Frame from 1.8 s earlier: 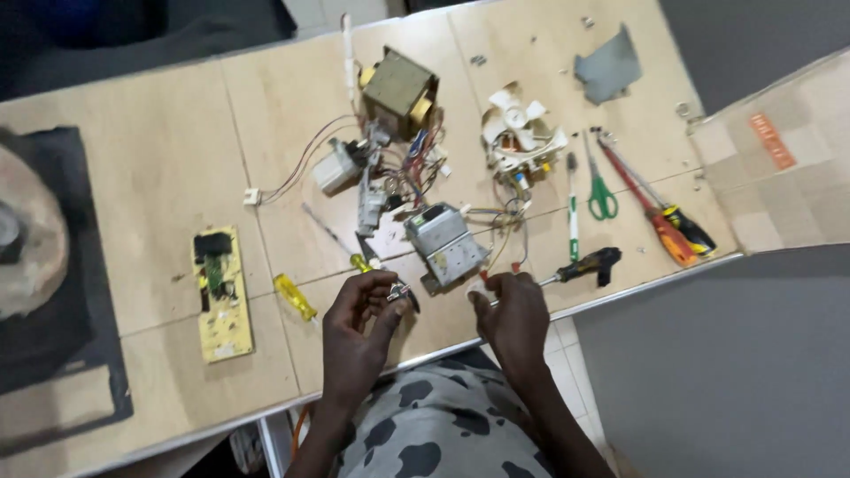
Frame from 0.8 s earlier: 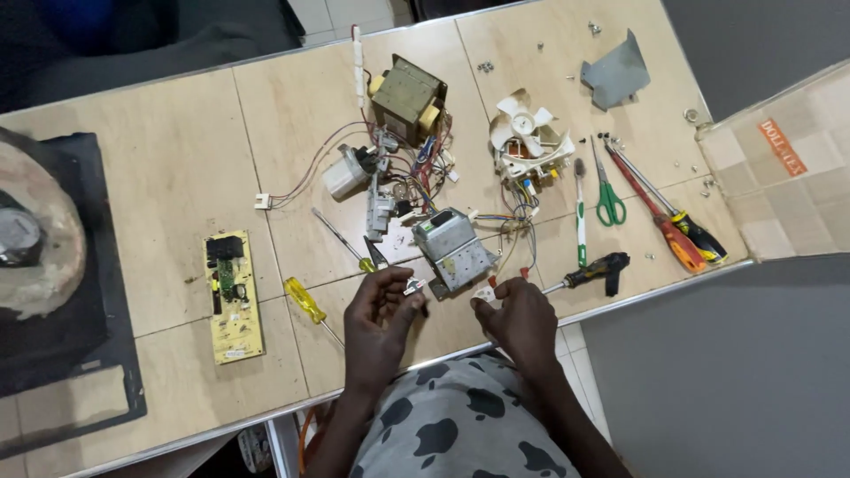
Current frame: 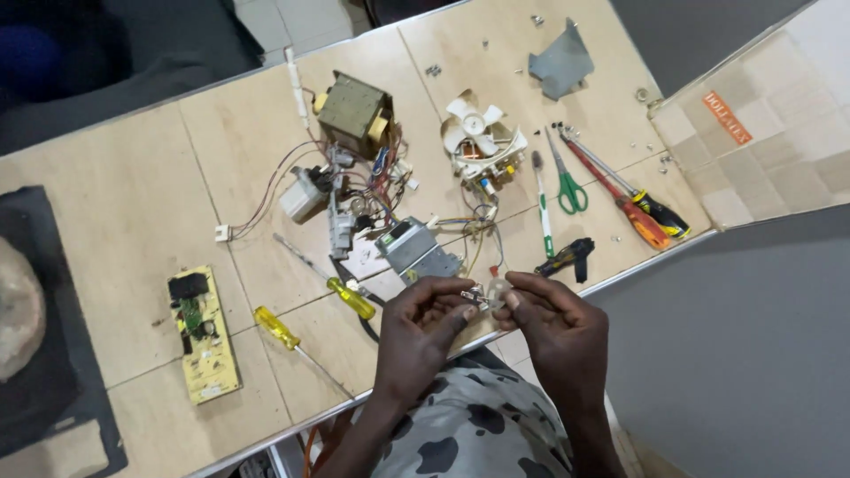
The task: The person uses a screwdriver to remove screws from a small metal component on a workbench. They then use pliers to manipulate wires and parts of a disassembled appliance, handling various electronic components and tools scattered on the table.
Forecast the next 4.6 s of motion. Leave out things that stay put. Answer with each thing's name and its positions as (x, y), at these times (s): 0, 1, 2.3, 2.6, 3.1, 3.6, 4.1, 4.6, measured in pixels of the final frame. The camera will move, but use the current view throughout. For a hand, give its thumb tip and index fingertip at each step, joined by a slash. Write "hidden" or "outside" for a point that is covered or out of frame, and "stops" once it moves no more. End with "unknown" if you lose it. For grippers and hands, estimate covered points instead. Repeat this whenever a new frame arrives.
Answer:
small metal thermostat: (478, 297) (542, 282) (528, 290) (569, 299) (581, 312) (554, 74) (487, 76) (485, 75)
left hand: (474, 306)/(472, 284) (544, 292)/(539, 269) (519, 292)/(523, 277) (560, 299)/(555, 283) (580, 298)/(571, 294) (481, 286)/(471, 271) (394, 366)/(378, 356) (395, 243)/(377, 240)
right hand: (508, 295)/(509, 276) (557, 276)/(553, 273) (836, 353)/(822, 353) (607, 291)/(597, 278) (598, 307)/(603, 315) (564, 59)/(567, 65) (489, 64)/(495, 51) (428, 280)/(431, 227)

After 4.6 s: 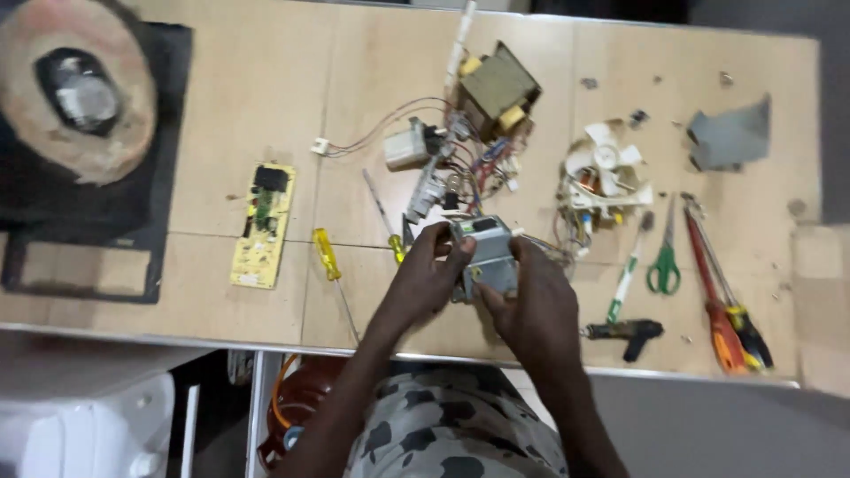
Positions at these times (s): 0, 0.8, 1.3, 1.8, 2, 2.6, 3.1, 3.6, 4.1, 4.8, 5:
grey metal magnetron: (486, 258) (480, 273) (488, 262) (473, 255) (474, 251) (469, 263) (465, 260) (464, 260) (462, 247) (435, 219) (406, 214)
black needle-nose pliers: (408, 235) (408, 235) (408, 235) (408, 235) (408, 235) (408, 235) (408, 235) (408, 235) (408, 235) (408, 235) (415, 274)
left hand: (476, 244)/(455, 229) (464, 298)/(461, 237) (491, 291)/(480, 228) (460, 260)/(465, 227) (449, 254)/(457, 229) (448, 260)/(458, 224) (499, 280)/(459, 229) (493, 270)/(458, 230) (493, 267)/(454, 220) (456, 251)/(441, 182) (423, 247)/(422, 182)
right hand: (485, 291)/(513, 244) (543, 309)/(545, 302) (536, 252)/(525, 233) (513, 217)/(495, 217) (509, 214)/(496, 207) (494, 216)/(497, 220) (482, 216)/(489, 244) (486, 220)/(489, 234) (474, 221)/(479, 214) (435, 312)/(452, 303) (431, 298)/(441, 275)

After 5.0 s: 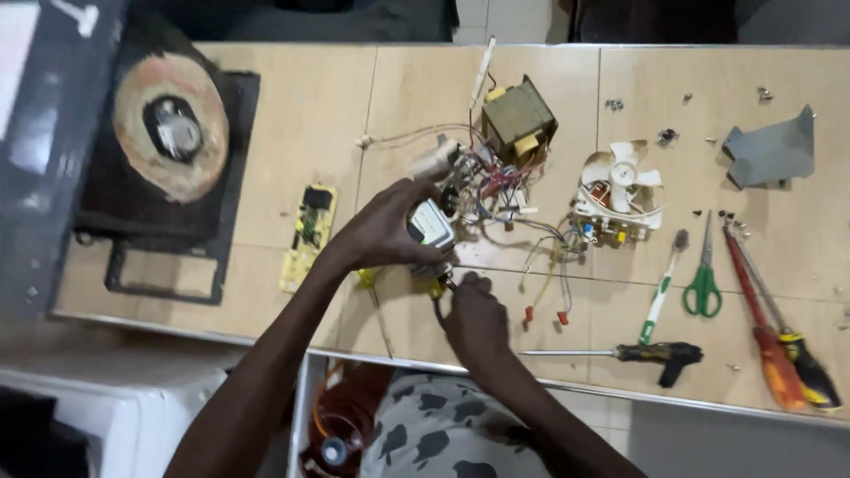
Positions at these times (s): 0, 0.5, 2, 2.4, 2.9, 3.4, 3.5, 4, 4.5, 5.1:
grey metal magnetron: (430, 230) (404, 231) (419, 239) (428, 247) (436, 237) (426, 231) (428, 227) (334, 235) (364, 229) (365, 221)
black needle-nose pliers: (442, 288) (395, 276) (393, 59) (358, 121) (329, 151) (341, 145) (339, 137) (528, 159) (495, 192) (454, 241)
wire harness with transformer, fan and bracket: (502, 175) (502, 175) (502, 175) (494, 190) (485, 183) (484, 180) (484, 174) (579, 168) (572, 177) (572, 177)
yellow circuit board: (308, 235) (308, 235) (308, 235) (308, 235) (308, 235) (308, 235) (308, 235) (280, 225) (288, 233) (288, 233)
yellow-handled screwdriver: (375, 299) (375, 299) (375, 299) (375, 299) (375, 299) (375, 299) (375, 299) (312, 322) hidden hidden
left hand: (443, 259)/(445, 201) (396, 245)/(431, 193) (423, 250)/(441, 205) (429, 258)/(444, 203) (432, 255)/(441, 201) (423, 251)/(434, 193) (426, 250)/(434, 192) (352, 249)/(356, 186) (376, 247)/(371, 167) (367, 246)/(350, 169)
right hand: (458, 311)/(468, 291) (465, 337)/(469, 357) (469, 271)/(464, 263) (444, 268)/(444, 272) (446, 266)/(462, 282) (449, 263)/(459, 279) (452, 266)/(465, 277) (576, 223)/(583, 230) (573, 264)/(539, 262) (505, 304)/(515, 305)

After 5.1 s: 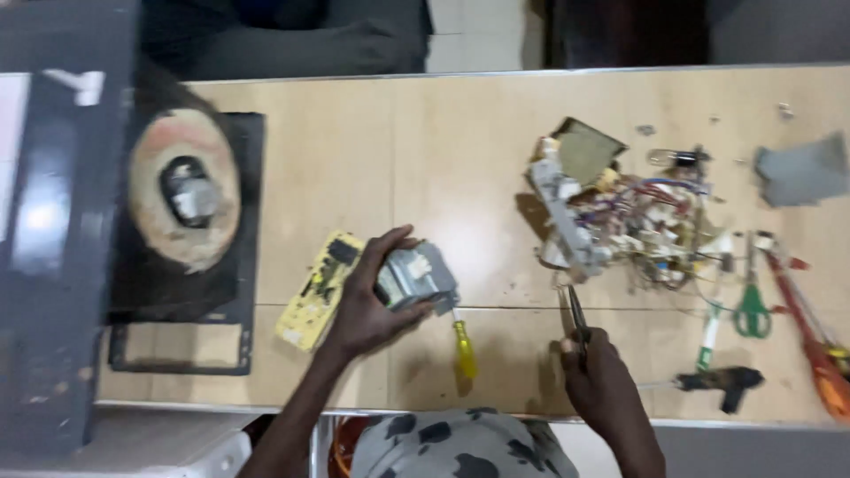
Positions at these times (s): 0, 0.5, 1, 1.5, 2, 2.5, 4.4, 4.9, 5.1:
black needle-nose pliers: (579, 327) (547, 317) (535, 312) (539, 317) (538, 321) (540, 327) (546, 334) stops
left hand: (430, 310)/(407, 231) (418, 312)/(378, 263) (410, 307)/(355, 262) (392, 373)/(333, 363) (396, 373)/(350, 363) (397, 375)/(347, 362) unknown
right hand: (564, 345)/(569, 342) (536, 342)/(557, 325) (526, 337)/(550, 322) (530, 340)/(552, 328) (532, 343)/(554, 332) (527, 360)/(560, 336) (591, 244)/(626, 190) (580, 214)/(593, 160) (570, 215)/(587, 159)

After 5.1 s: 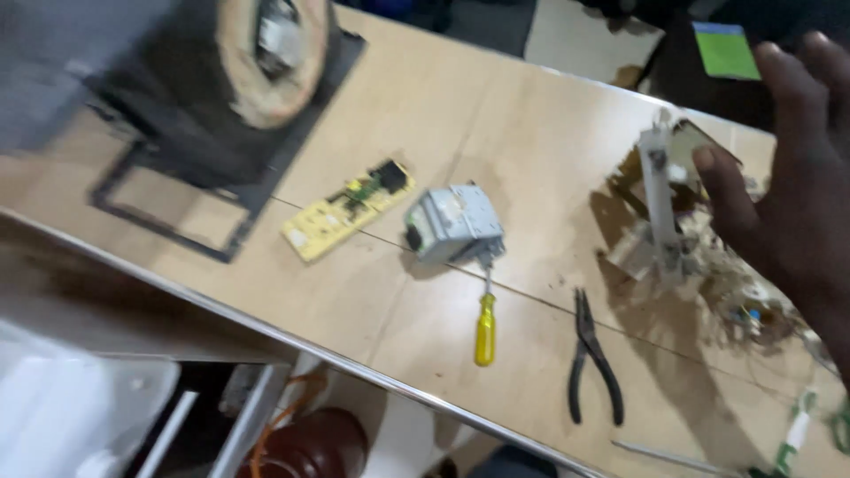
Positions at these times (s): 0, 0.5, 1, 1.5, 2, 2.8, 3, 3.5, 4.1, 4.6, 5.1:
wire harness with transformer, fan and bracket: (691, 232) (691, 232) (691, 232) (728, 232) (704, 252) (722, 247) (721, 241) (701, 247) stops
right hand: (706, 146)/(765, 59) (753, 291)/(848, 172) outside (654, 232)/(694, 202) (661, 294)/(668, 263) (698, 253)/(719, 224) (723, 256)/(779, 217) outside (777, 435)/(779, 425) (756, 132)/(762, 96) outside

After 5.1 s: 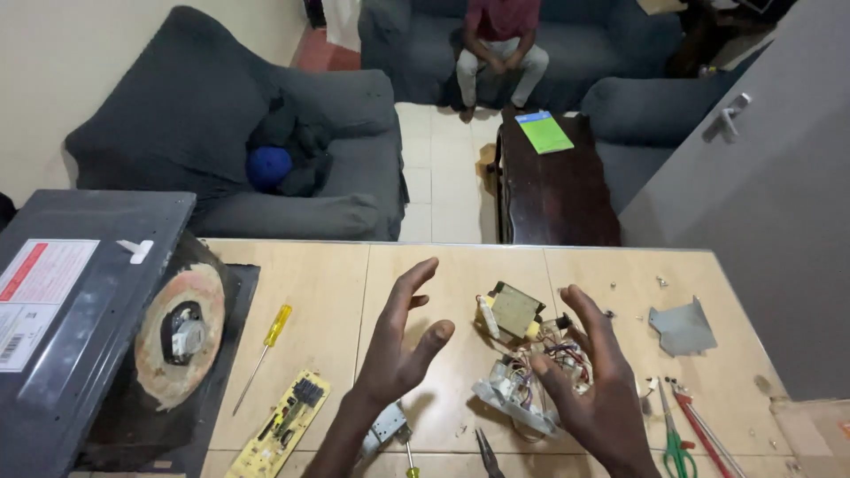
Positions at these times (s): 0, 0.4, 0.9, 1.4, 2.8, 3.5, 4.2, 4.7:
dark grey microwave body: (106, 332) (106, 332) (106, 332) (106, 332) (106, 332) (106, 332) (106, 332) outside
left hand: (445, 330)/(435, 266) (439, 334)/(430, 273) (434, 332)/(428, 274) (508, 337)/(502, 277) outside outside/(752, 406) outside outside
right hand: (537, 361)/(569, 294) (531, 365)/(570, 296) (530, 364)/(569, 295) (596, 395)/(649, 338) outside outside (331, 306)/(321, 236) (96, 203)/(170, 214)

